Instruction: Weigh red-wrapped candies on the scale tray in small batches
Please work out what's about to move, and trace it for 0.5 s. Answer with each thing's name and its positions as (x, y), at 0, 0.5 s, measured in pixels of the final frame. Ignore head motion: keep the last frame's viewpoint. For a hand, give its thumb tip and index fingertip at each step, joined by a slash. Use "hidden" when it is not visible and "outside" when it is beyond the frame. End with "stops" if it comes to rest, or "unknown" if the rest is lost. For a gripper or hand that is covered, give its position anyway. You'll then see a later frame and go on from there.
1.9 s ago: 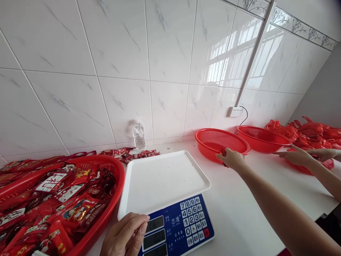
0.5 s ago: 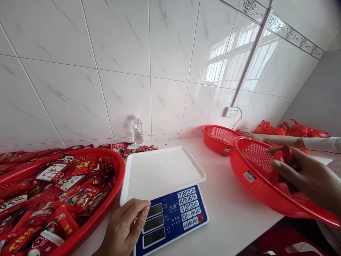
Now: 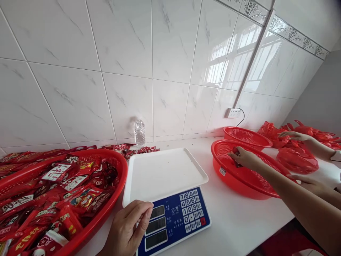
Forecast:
right hand: (229, 154)/(234, 156) (213, 148)/(212, 143)

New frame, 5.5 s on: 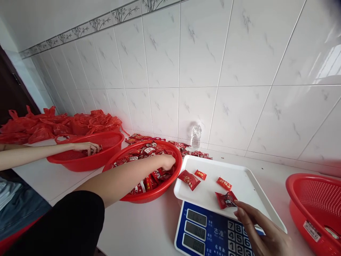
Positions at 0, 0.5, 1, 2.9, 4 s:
large dark red candy packet: (189, 179) (189, 179) (189, 179) (189, 179) (209, 179)
red and black candy packet: hidden (227, 199) (230, 199) (218, 188) (216, 187)
left hand: (172, 174)/(173, 172) (198, 170)/(198, 157) (241, 196)/(230, 169) (180, 169)/(180, 165) (217, 197)/(216, 168)

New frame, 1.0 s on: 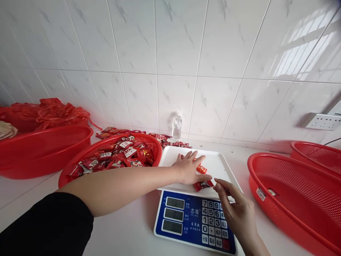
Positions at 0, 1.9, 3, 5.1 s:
large dark red candy packet: (168, 172) (168, 172) (186, 170) hidden
red and black candy packet: (203, 185) (193, 176) (192, 176) hidden
small dark red candy: hidden (188, 165) (193, 164) (181, 167)
left hand: (212, 180)/(204, 157) (159, 163)/(159, 160) (192, 184)/(192, 158) (56, 129)/(58, 133)
right hand: (218, 187)/(213, 182) (214, 195)/(213, 189) (215, 193)/(211, 187) unknown

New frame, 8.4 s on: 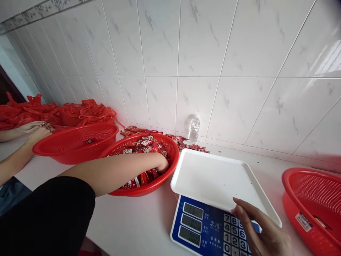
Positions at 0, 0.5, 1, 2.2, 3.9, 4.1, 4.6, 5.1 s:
red candy packet with white label: hidden hidden hidden hidden hidden hidden (168, 148) (191, 169)

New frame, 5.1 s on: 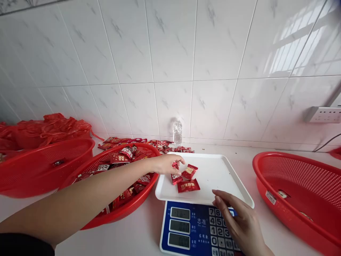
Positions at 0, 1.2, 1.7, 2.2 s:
red candy packet with white label: (176, 174) (186, 177) stops
left hand: (183, 176)/(185, 164) (152, 182)/(154, 179) (160, 169)/(159, 165) (146, 167)/(141, 162)
right hand: (218, 201)/(213, 194) (219, 208)/(214, 200) stops

